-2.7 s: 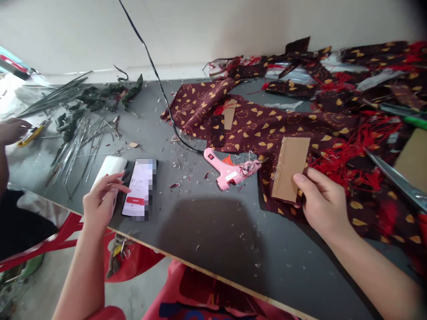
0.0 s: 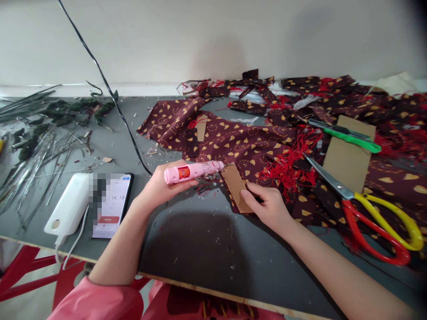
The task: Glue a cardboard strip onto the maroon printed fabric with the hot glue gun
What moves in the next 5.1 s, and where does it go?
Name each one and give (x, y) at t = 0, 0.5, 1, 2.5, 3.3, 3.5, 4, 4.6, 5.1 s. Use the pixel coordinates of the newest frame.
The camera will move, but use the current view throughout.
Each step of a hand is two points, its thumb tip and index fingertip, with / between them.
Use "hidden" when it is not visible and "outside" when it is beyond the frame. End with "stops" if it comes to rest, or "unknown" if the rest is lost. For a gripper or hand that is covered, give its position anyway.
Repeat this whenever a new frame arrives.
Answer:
pink hot glue gun: (192, 171) (191, 171) (192, 171) (191, 170) (171, 163) (180, 169) (173, 170) stops
fabric-backed cardboard strip: (238, 188) (239, 187) (240, 187) (240, 186) (252, 178) stops
small dark fabric scrap: hidden hidden hidden hidden (204, 191) (204, 191) (207, 189) (211, 186) (150, 200)
left hand: (198, 181)/(187, 180) (196, 181)/(186, 180) (195, 182)/(190, 178) (194, 181)/(190, 177) (180, 174)/(175, 175) (182, 177)/(182, 171) (213, 174)/(214, 169) (217, 182)/(217, 188) (194, 209)/(191, 217)
right hand: (242, 191)/(253, 203) (244, 190)/(255, 202) (245, 189)/(258, 202) (246, 189)/(259, 202) (256, 180)/(266, 194) (257, 180)/(268, 194) (256, 182)/(270, 197) (256, 183)/(272, 197) (256, 182)/(268, 196)

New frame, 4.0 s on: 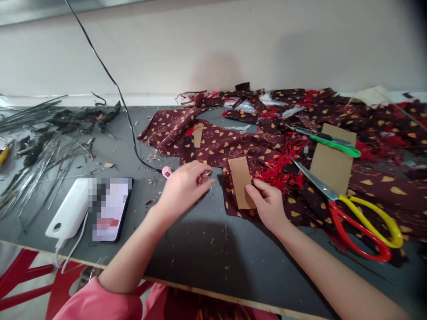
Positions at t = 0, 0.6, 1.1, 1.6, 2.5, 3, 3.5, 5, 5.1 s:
pink hot glue gun: (169, 173) (169, 173) (169, 173) (169, 173) (191, 185) (187, 184) (191, 152) (200, 144) (200, 144)
fabric-backed cardboard strip: (242, 183) (243, 182) (243, 182) (247, 188) (252, 206) stops
long translucent glue stick: hidden hidden hidden hidden hidden hidden hidden (224, 222) (225, 231)
small dark fabric scrap: (202, 191) (206, 189) (149, 202) (149, 202) (149, 202) (149, 202) (149, 202) hidden hidden
left hand: (207, 178)/(209, 173) (211, 185)/(211, 190) (190, 210)/(187, 218) (232, 213)/(230, 190) (168, 188)/(191, 178) (174, 182)/(186, 179) (188, 165)/(186, 156) (193, 160)/(185, 143) (195, 160)/(187, 144)
right hand: (246, 185)/(260, 199) (247, 185)/(262, 199) (247, 185)/(258, 198) (251, 190)/(261, 204) (270, 174)/(288, 188) (235, 105)/(241, 107) unknown

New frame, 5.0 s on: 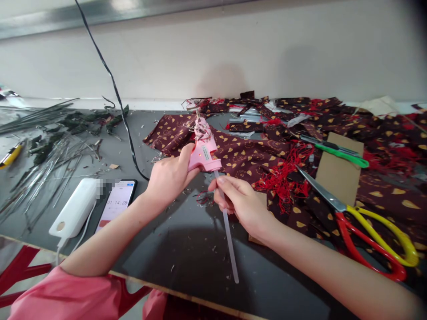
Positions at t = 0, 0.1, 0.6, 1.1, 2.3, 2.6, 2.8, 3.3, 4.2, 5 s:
pink hot glue gun: (205, 149) (205, 150) (208, 157) (204, 171) (188, 183) (190, 184) (188, 184) (193, 185) (198, 182) (196, 181)
fabric-backed cardboard strip: (259, 217) (259, 217) (259, 217) (258, 216) (253, 221) (253, 221) (253, 221) (244, 223) (229, 205) (230, 203)
long translucent glue stick: (228, 229) (228, 239) (227, 231) (190, 256) (115, 233) (116, 233) (113, 231) (106, 233) (100, 185) (98, 186)
left hand: (197, 164)/(190, 148) (200, 165)/(192, 149) (198, 170)/(195, 155) (196, 183)/(202, 165) (196, 194)/(195, 178) (197, 195)/(196, 180) (195, 194)/(195, 179) (199, 193)/(200, 183) (198, 190)/(191, 191) (196, 190)/(190, 190)
right hand: (215, 177)/(211, 191) (217, 177)/(212, 190) (215, 202)/(210, 211) (244, 223)/(239, 220) (261, 191)/(258, 192) (256, 192)/(257, 196) (255, 192)/(261, 198) (244, 208)/(240, 197) (232, 193)/(231, 186) (234, 192)/(233, 185)

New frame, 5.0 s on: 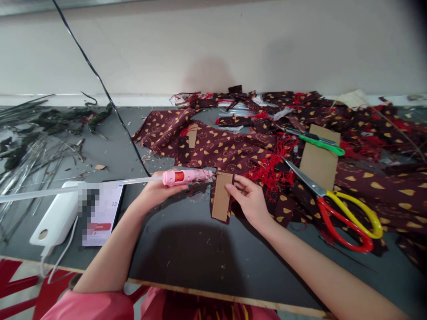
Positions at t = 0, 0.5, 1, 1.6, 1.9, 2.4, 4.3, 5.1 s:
pink hot glue gun: (187, 177) (192, 190) (192, 187) (191, 184) (191, 184) (188, 180) hidden (177, 174)
fabric-backed cardboard strip: (222, 196) (234, 174) (238, 168) (238, 167) (238, 167) (238, 168) (234, 175) (231, 175)
long translucent glue stick: (81, 188) (84, 200) (90, 191) (92, 187) (89, 184) (85, 181) hidden (67, 220)
left hand: (188, 185)/(182, 186) (192, 199)/(189, 194) (191, 196)/(187, 193) (190, 194)/(184, 193) (190, 192)/(184, 191) (188, 188)/(182, 188) unknown
right hand: (225, 185)/(224, 179) (243, 168)/(248, 170) (247, 167)/(248, 166) (248, 167)/(248, 167) (247, 167)/(247, 166) (247, 167)/(248, 167) (243, 170)/(240, 169) (242, 172)/(240, 174)

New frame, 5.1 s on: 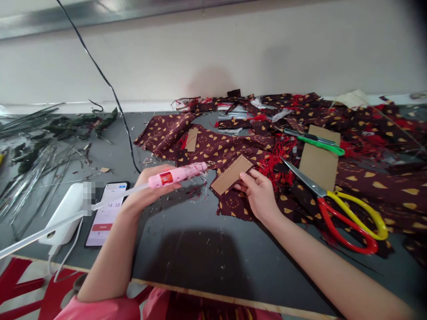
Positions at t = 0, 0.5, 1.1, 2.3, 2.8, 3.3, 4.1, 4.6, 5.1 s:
pink hot glue gun: (177, 175) (192, 175) (194, 176) (199, 187) (201, 189) (200, 188) (194, 182) (193, 182) (198, 189)
fabric-backed cardboard strip: (231, 176) (218, 188) (218, 188) (233, 170) stops
long translucent glue stick: (75, 218) (87, 207) (89, 203) (95, 210) (98, 213) (98, 202) (95, 199) (95, 200) (98, 214)
left hand: (181, 184)/(178, 177) (192, 184)/(184, 185) (195, 184)/(186, 185) (197, 194)/(187, 196) (198, 194)/(192, 196) (199, 194)/(188, 196) (193, 190)/(183, 191) (192, 189)/(182, 191) (195, 193)/(186, 198)
right hand: (240, 173)/(238, 175) (225, 184)/(220, 181) (225, 184)/(221, 179) (242, 171)/(239, 170) (242, 171)/(239, 172) (241, 171)/(239, 174) stops

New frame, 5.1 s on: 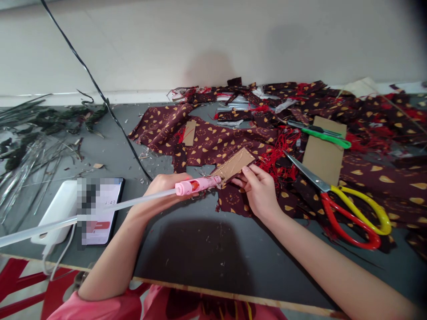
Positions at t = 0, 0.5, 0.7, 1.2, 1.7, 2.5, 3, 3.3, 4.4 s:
fabric-backed cardboard strip: (234, 166) (233, 166) (233, 167) (232, 167) (229, 169) (225, 171) (223, 174) (223, 174) (214, 189)
long translucent glue stick: (88, 215) (86, 207) (85, 205) (86, 203) (86, 198) (84, 192) (85, 193) (85, 193) (82, 195)
right hand: (242, 167)/(239, 171) (242, 167)/(239, 169) (242, 167)/(238, 167) (242, 167)/(238, 169) (239, 170)/(236, 173) (235, 172)/(231, 174) (233, 174)/(226, 173) (232, 174)/(226, 175) (223, 183)/(213, 180)

